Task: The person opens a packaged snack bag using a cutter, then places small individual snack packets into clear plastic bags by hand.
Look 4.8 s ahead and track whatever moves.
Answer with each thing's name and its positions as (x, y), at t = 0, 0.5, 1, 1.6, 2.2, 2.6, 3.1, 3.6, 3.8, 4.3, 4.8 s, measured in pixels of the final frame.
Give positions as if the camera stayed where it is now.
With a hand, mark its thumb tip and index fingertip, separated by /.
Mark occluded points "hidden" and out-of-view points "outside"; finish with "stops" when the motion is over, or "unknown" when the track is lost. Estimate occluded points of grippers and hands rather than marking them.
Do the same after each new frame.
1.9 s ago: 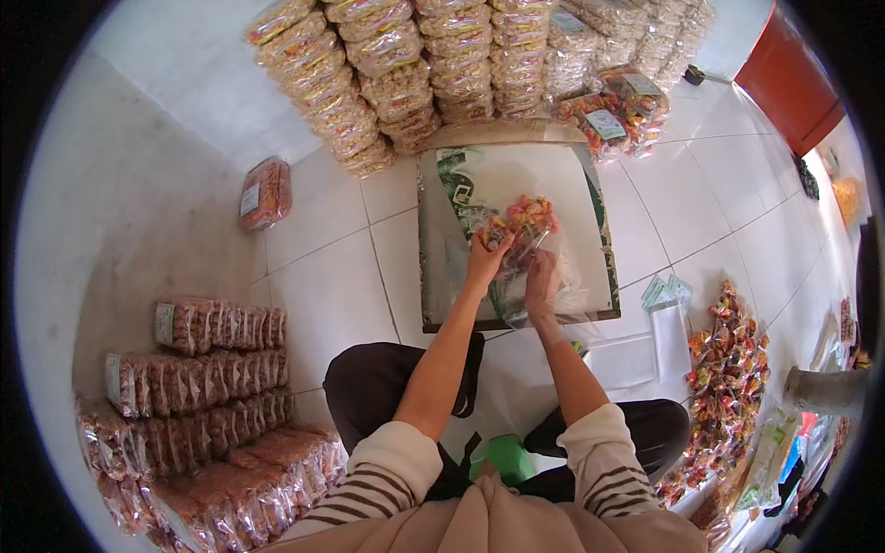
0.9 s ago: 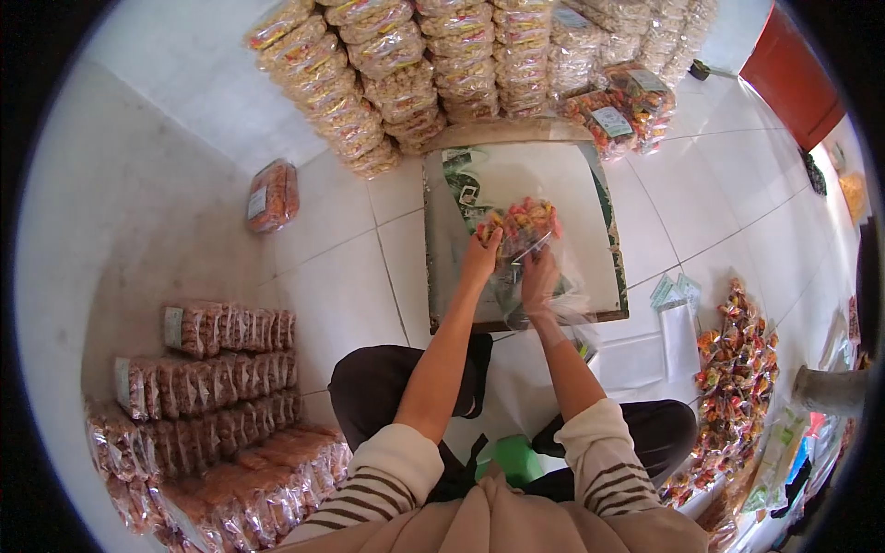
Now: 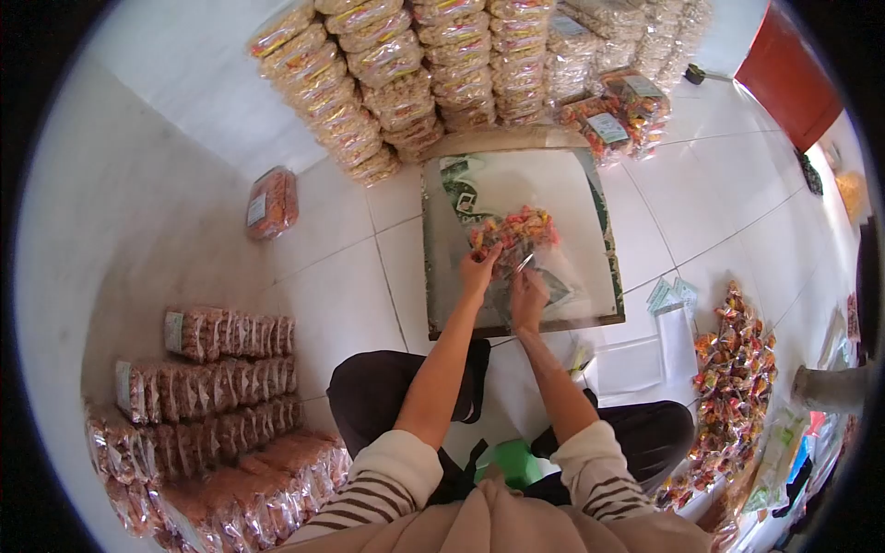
clear plastic bag of snack packets: (521, 254) (526, 260) (524, 260) (524, 257) (526, 254) (520, 254) (520, 249) (512, 247) (516, 245) (523, 232) (526, 233)
left hand: (500, 243)/(490, 255) (551, 239)/(549, 211) (551, 239)/(559, 220) (540, 248)/(553, 235) (527, 231)/(537, 207) (510, 215)/(516, 207) (516, 229)/(524, 206) (474, 213)/(460, 194) (484, 237)/(468, 223) (488, 219)/(471, 207) (565, 247)/(548, 204)
right hand: (518, 270)/(521, 270) (551, 254)/(559, 239) (546, 260)/(561, 247) (526, 251)/(546, 233) (531, 252)/(535, 245) (514, 270)/(518, 262) (507, 261)/(511, 257) (505, 281)/(503, 260) (491, 272)/(487, 253) (509, 303)/(504, 285) (545, 362)/(542, 347)

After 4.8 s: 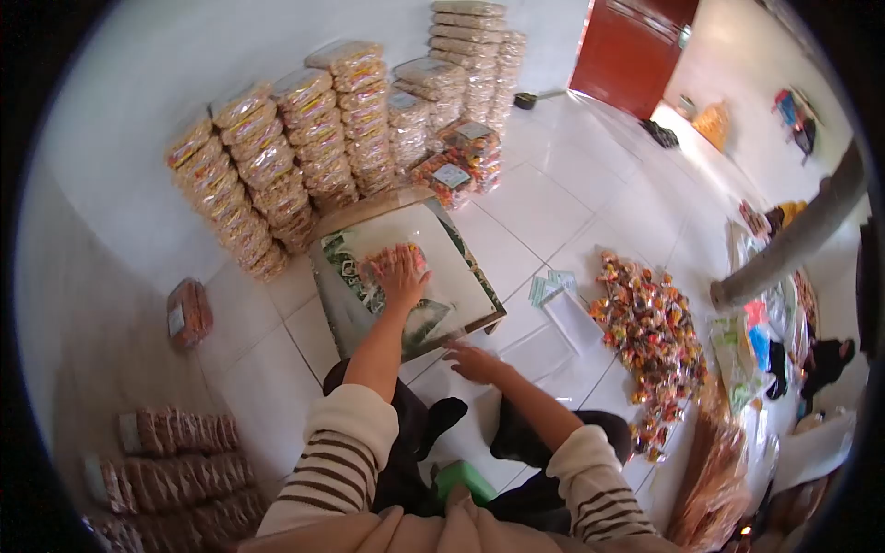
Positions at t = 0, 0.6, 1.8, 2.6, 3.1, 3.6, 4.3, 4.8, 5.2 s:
handful of small colorful snack packets: hidden hidden (638, 424) (669, 325) (621, 285) (516, 270) (447, 405) (427, 328) (406, 294)
left hand: (431, 273)/(407, 245) (585, 358)/(586, 347) (624, 424)/(636, 409) (655, 327)/(654, 311) (603, 307)/(605, 289) (503, 318)/(478, 257) (425, 361)/(434, 339) (424, 355)/(427, 335) (381, 290)/(367, 284)
right hand: (451, 366)/(443, 356) (609, 363)/(612, 355) (636, 427)/(649, 426) (693, 332)/(680, 319) (609, 290)/(631, 287) (507, 278)/(522, 263) (449, 389)/(450, 385) (431, 313)/(428, 301) (411, 281)/(425, 278)

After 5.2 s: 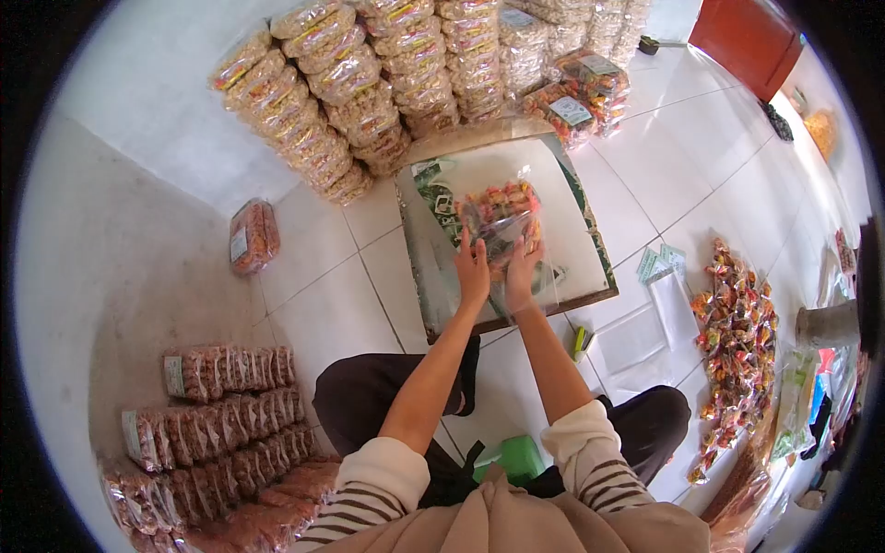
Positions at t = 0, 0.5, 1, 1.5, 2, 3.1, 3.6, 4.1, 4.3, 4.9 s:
handful of small colorful snack packets: (512, 249) (502, 249) (501, 245) (502, 246) (516, 247) (509, 233) (505, 229) hidden hidden hidden
left hand: (483, 241)/(465, 229) (491, 261)/(481, 257) (487, 273)/(483, 278) (482, 276)/(476, 278) (488, 238)/(491, 213) (486, 240)/(495, 212) (489, 239)/(495, 212) (498, 247)/(505, 232) (504, 252)/(508, 231) (722, 401)/(738, 385)
right hand: (520, 236)/(536, 233) (503, 251)/(503, 245) (491, 242)/(488, 244) (480, 251)/(472, 246) (504, 270)/(505, 253) (506, 244)/(535, 220) (507, 238)/(525, 222) (514, 261)/(519, 235) (536, 317)/(530, 294) (753, 458)/(759, 447)

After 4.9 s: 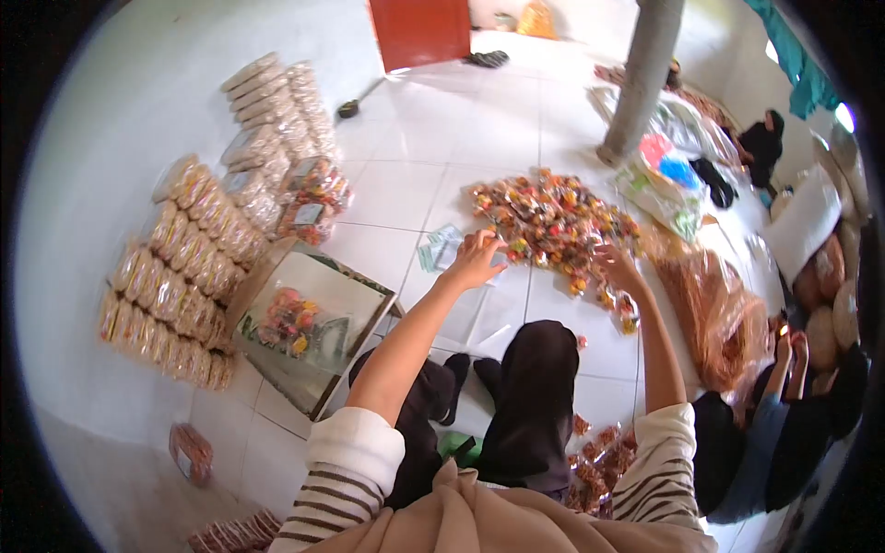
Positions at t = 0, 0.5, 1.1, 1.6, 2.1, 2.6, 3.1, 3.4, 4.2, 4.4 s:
handful of small colorful snack packets: (581, 341) (576, 350) (550, 297) (543, 290) (548, 261) (518, 256) (443, 204) (413, 205) (303, 292) (298, 301)
left hand: (502, 268)/(503, 248) (537, 331)/(535, 325) (557, 287)/(549, 290) (551, 282)/(543, 278) (553, 253)/(548, 248) (527, 259)/(514, 254) (460, 220)/(438, 209) (424, 227)/(399, 210) (268, 298)/(277, 279) (272, 304)/(271, 294)
right hand: (595, 261)/(593, 250) (565, 351)/(585, 338) (566, 294)/(574, 289) (559, 289)/(575, 280) (563, 280)/(567, 265) (538, 267)/(540, 261) (522, 210)/(525, 203) (411, 200)/(431, 183) (305, 302)/(309, 269) (301, 312)/(298, 280)

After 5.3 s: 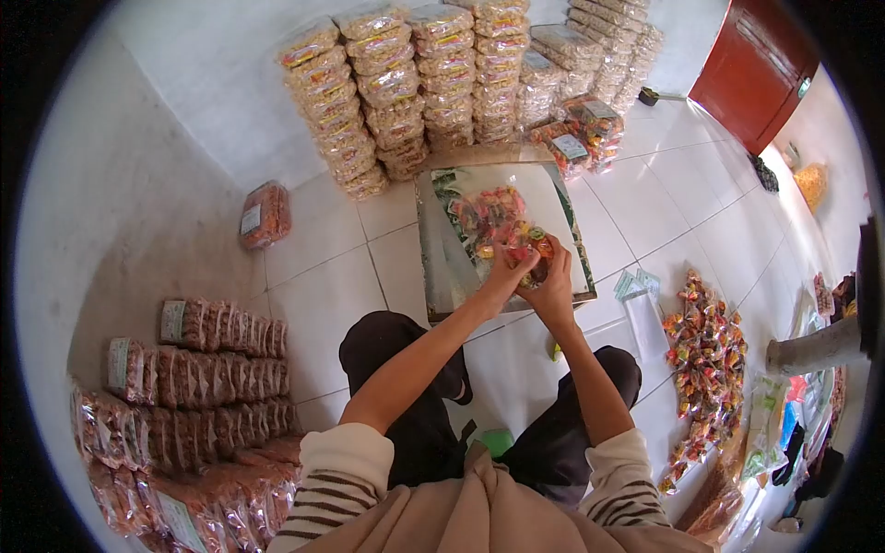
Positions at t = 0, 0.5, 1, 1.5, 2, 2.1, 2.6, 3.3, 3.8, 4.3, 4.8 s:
handful of small colorful snack packets: (530, 254) (610, 298) (549, 322) (511, 279) (492, 240) (490, 238) (488, 245) (487, 246) hidden hidden hidden
left hand: (535, 251)/(515, 224) (546, 293)/(517, 250) (524, 299)/(526, 278) (490, 270)/(473, 249) (493, 243)/(463, 237) (493, 246)/(461, 238) (491, 253)/(458, 246) (496, 248)/(458, 249) (514, 237)/(478, 221) (708, 370)/(716, 359) (658, 400)/(658, 397)
right hand: (513, 283)/(550, 233) (582, 302)/(622, 291) (531, 331)/(568, 313) (498, 290)/(525, 264) (484, 256)/(507, 234) (483, 256)/(505, 234) (486, 268)/(506, 239) (494, 279)/(511, 245) (530, 342)/(528, 320) (727, 439)/(731, 431) (660, 441)/(662, 437)

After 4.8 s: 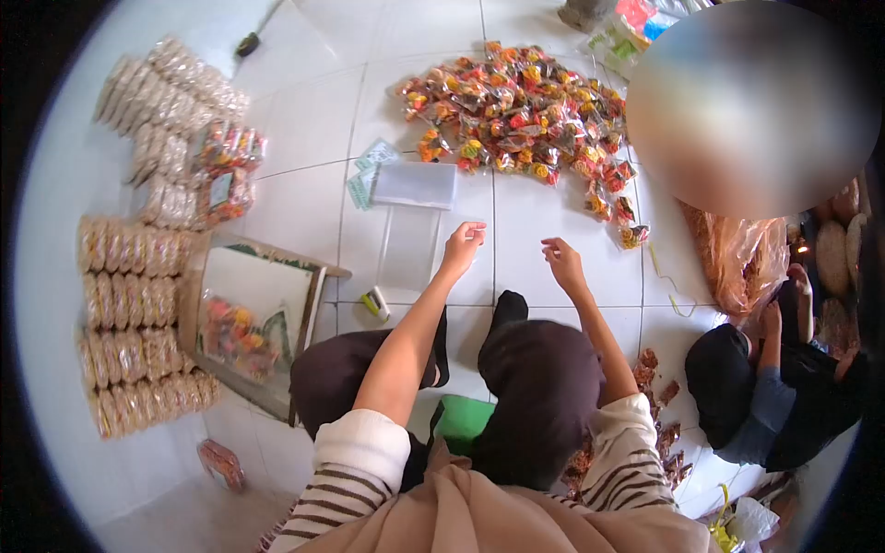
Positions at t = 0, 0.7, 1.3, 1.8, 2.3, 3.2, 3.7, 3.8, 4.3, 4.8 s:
handful of small colorful snack packets: hidden (497, 150) (479, 163) (491, 163) (465, 172) (334, 187) (231, 304) (221, 325) (206, 362) (191, 377)
left hand: (483, 232)/(483, 226) (496, 148)/(497, 147) (479, 152)/(483, 153) (482, 154)/(487, 154) (472, 169)/(469, 166) (294, 170)/(342, 149) (201, 305)/(234, 285) (194, 320)/(217, 300) (186, 357)/(197, 352) (182, 380)/(183, 357)
right hand: (545, 248)/(543, 241) (515, 154)/(514, 136) (526, 148)/(525, 133) (508, 173)/(509, 157) (507, 183)/(517, 166) (343, 190)/(328, 143) (244, 337)/(223, 277) (236, 351)/(209, 300) (226, 383)/(191, 348) (210, 396)/(181, 359)

